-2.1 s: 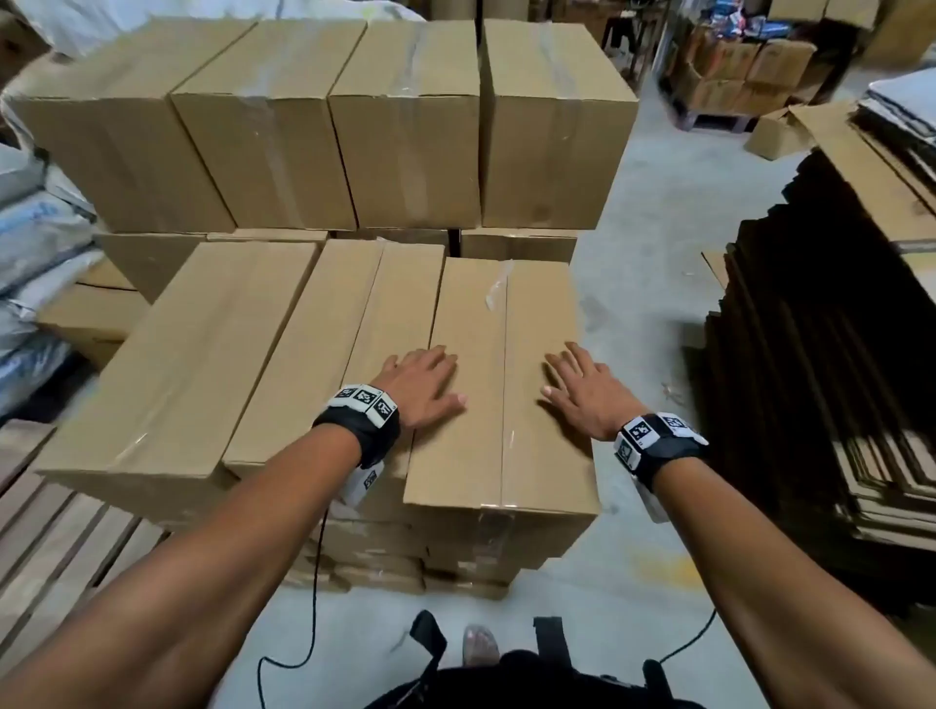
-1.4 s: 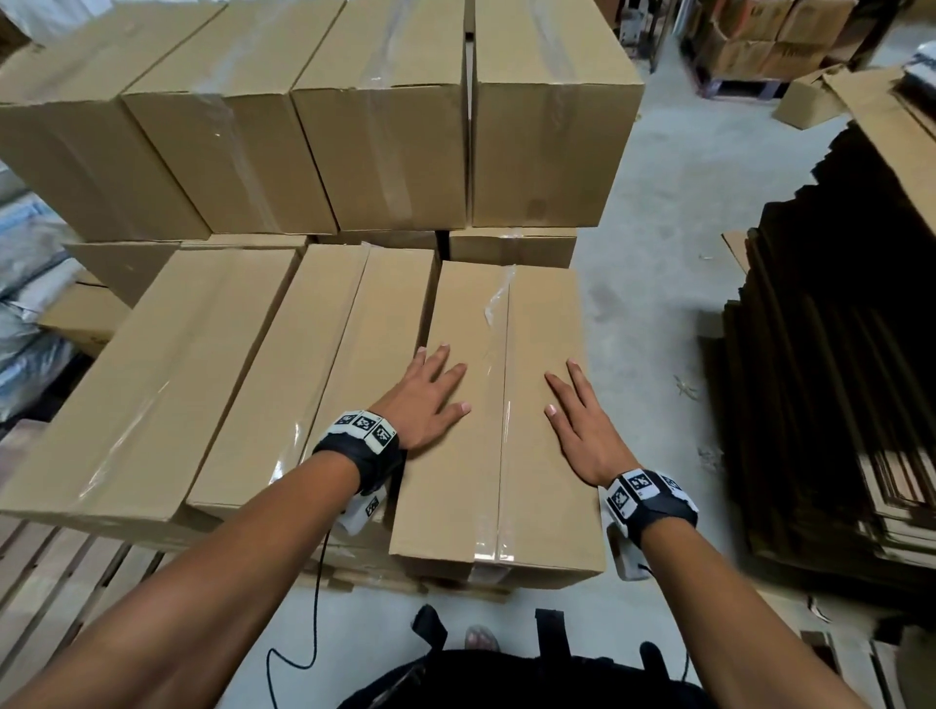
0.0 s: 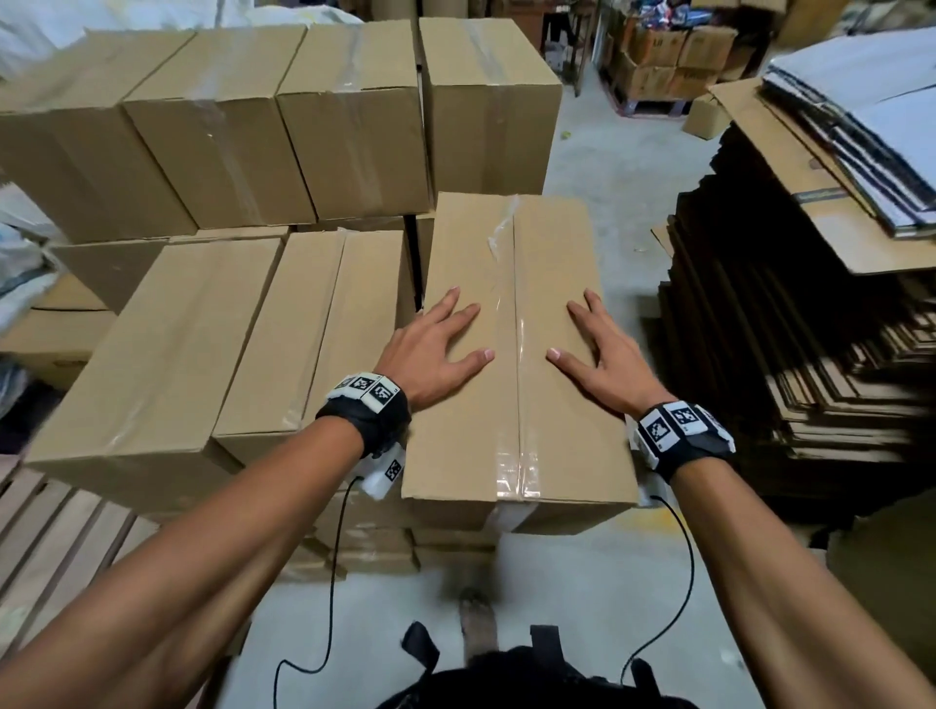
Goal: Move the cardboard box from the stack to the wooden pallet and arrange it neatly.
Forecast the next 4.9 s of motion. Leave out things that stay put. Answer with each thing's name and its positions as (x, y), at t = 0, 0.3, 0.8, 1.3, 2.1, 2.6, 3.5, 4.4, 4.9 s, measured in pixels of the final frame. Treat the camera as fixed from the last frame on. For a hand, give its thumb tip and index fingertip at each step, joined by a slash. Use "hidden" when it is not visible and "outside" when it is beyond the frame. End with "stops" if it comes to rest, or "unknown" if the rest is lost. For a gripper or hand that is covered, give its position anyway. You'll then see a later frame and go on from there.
cardboard box with loose tape: (518, 354) (539, 457) outside outside outside outside outside outside outside
left hand: (490, 351)/(475, 300) (501, 425)/(484, 358) (580, 672)/(537, 569) outside outside outside outside outside outside
right hand: (551, 350)/(572, 303) (577, 418)/(601, 358) (664, 635)/(666, 530) outside outside outside outside outside outside

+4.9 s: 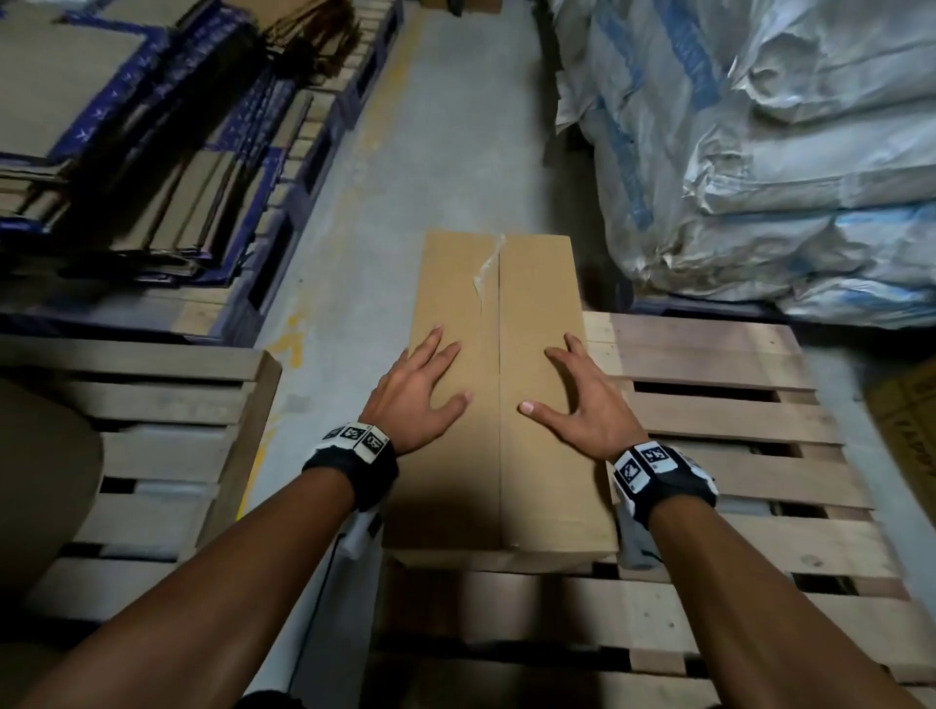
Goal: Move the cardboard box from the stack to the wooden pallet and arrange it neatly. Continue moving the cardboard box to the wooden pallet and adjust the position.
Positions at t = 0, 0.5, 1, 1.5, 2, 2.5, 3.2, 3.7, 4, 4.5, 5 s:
cardboard box with loose tape: (500, 393) (501, 387) (498, 380) (484, 363) (479, 358) (477, 359) (466, 383) stops
left hand: (468, 393)/(455, 342) (469, 384)/(463, 352) (463, 439)/(452, 400) (435, 427)/(430, 388) (405, 458)/(407, 413) (395, 460)/(399, 416) (362, 497)/(381, 466) unknown
right hand: (525, 405)/(549, 349) (519, 403)/(545, 351) (519, 452)/(543, 391) (493, 445)/(515, 387) (494, 479)/(511, 416) (494, 482)/(508, 418) (527, 514)/(522, 491) unknown

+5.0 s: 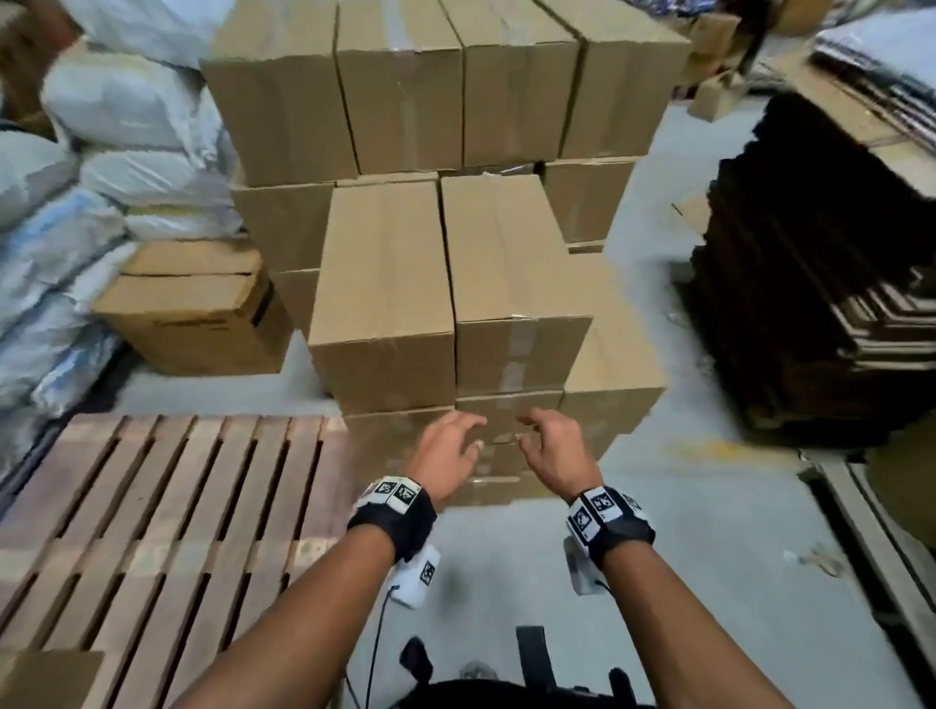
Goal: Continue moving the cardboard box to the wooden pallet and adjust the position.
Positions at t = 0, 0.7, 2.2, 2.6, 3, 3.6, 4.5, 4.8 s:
taped cardboard box: (512, 275) (512, 275) (531, 262) (561, 293) (612, 391) (628, 554) (283, 601) (136, 573)
left hand: (480, 443)/(487, 422) (496, 286)/(488, 259) (521, 244)/(505, 225) (553, 278)/(532, 252) (602, 387)/(573, 345) (625, 575)/(570, 520) (244, 653)/(178, 642) (75, 621)/(7, 619)
right hand: (521, 437)/(519, 424) (547, 283)/(556, 256) (554, 249)/(555, 233) (592, 278)/(593, 255) (654, 385)/(652, 351) (682, 545)/(655, 490) (290, 578)/(263, 540) (130, 546)/(108, 515)

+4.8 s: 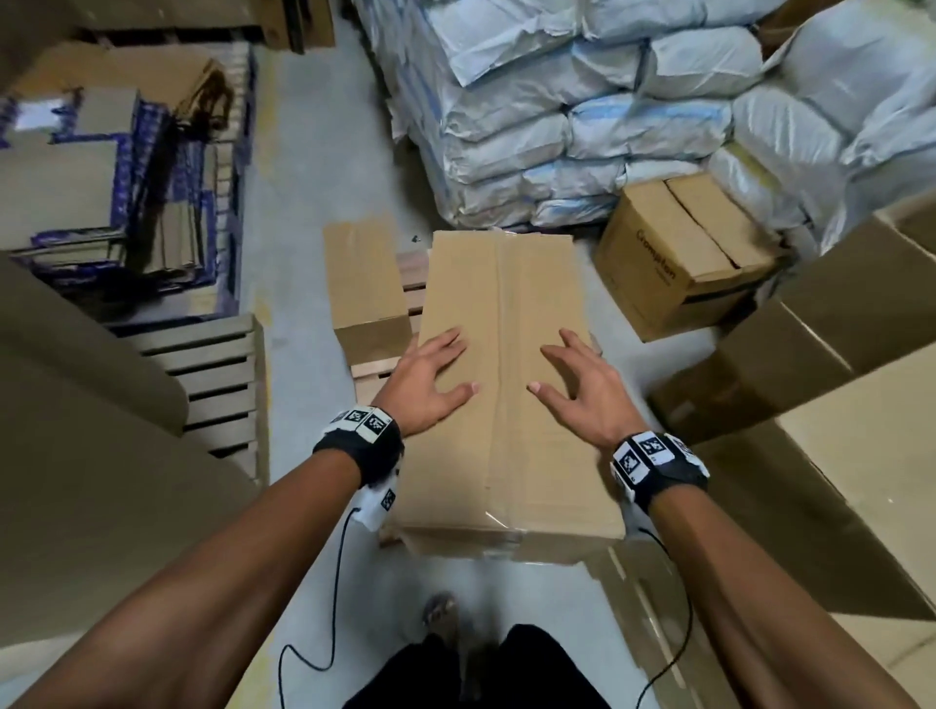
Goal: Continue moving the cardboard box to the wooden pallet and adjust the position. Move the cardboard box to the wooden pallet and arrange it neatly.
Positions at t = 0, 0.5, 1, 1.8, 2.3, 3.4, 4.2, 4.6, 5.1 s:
taped cardboard box: (506, 390) (493, 289) (472, 247) (456, 252) (441, 276) (432, 284) stops
left hand: (476, 384)/(463, 339) (474, 257)/(456, 231) (451, 207)/(439, 188) (439, 224)/(428, 213) (430, 261)/(420, 247) (421, 331)/(412, 291) (418, 319)/(408, 289) (419, 319)/(408, 289) (421, 282)/(418, 272)
right hand: (533, 386)/(544, 352) (521, 254)/(524, 230) (489, 202)/(493, 188) (467, 218)/(470, 206) (453, 260)/(456, 246) (449, 280)/(453, 265) (450, 271)/(451, 260) (450, 271)/(452, 263) (478, 291)/(472, 285)

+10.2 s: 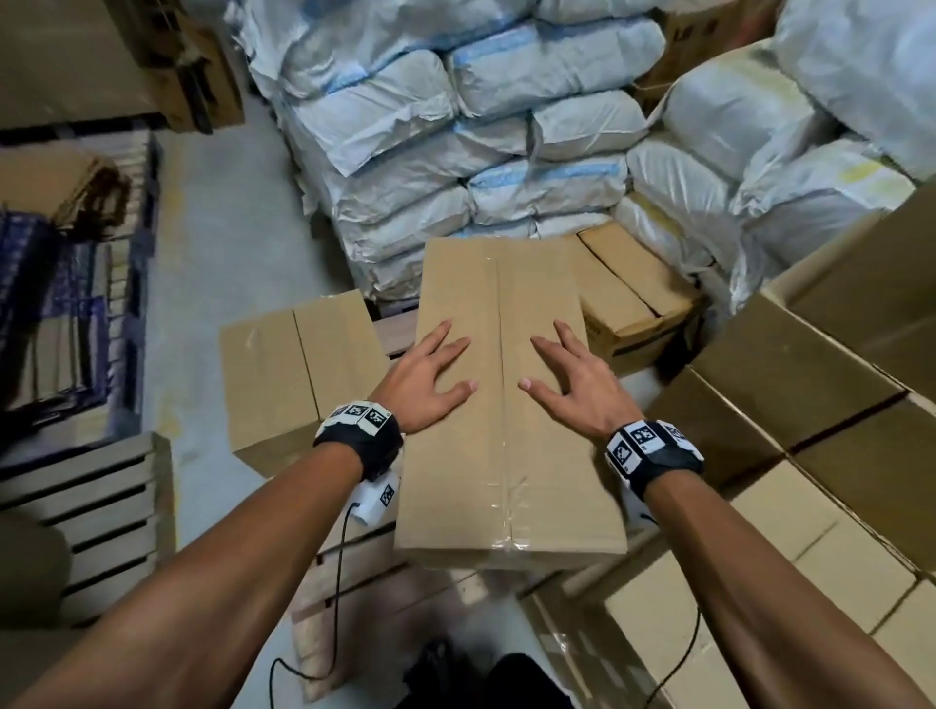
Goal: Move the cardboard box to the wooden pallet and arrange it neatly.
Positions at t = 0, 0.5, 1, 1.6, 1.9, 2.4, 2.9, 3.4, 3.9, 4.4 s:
taped cardboard box: (505, 398) (479, 304) (453, 286) (433, 324) (432, 334) (420, 343) stops
left hand: (474, 382)/(466, 336) (453, 279)/(443, 254) (431, 273)/(419, 254) (411, 315)/(400, 301) (411, 329)/(399, 310) (402, 339)/(389, 325) (415, 398)/(394, 372) (403, 399)/(393, 373) (400, 398)/(395, 375) (396, 374)/(397, 368)
right hand: (524, 380)/(538, 336) (490, 275)/(496, 250) (460, 261)/(460, 243) (436, 309)/(435, 290) (437, 321)/(434, 303) (424, 337)/(425, 317) (432, 361)/(454, 341) (433, 360)/(449, 345) (429, 364)/(442, 350) (437, 370)/(441, 369)

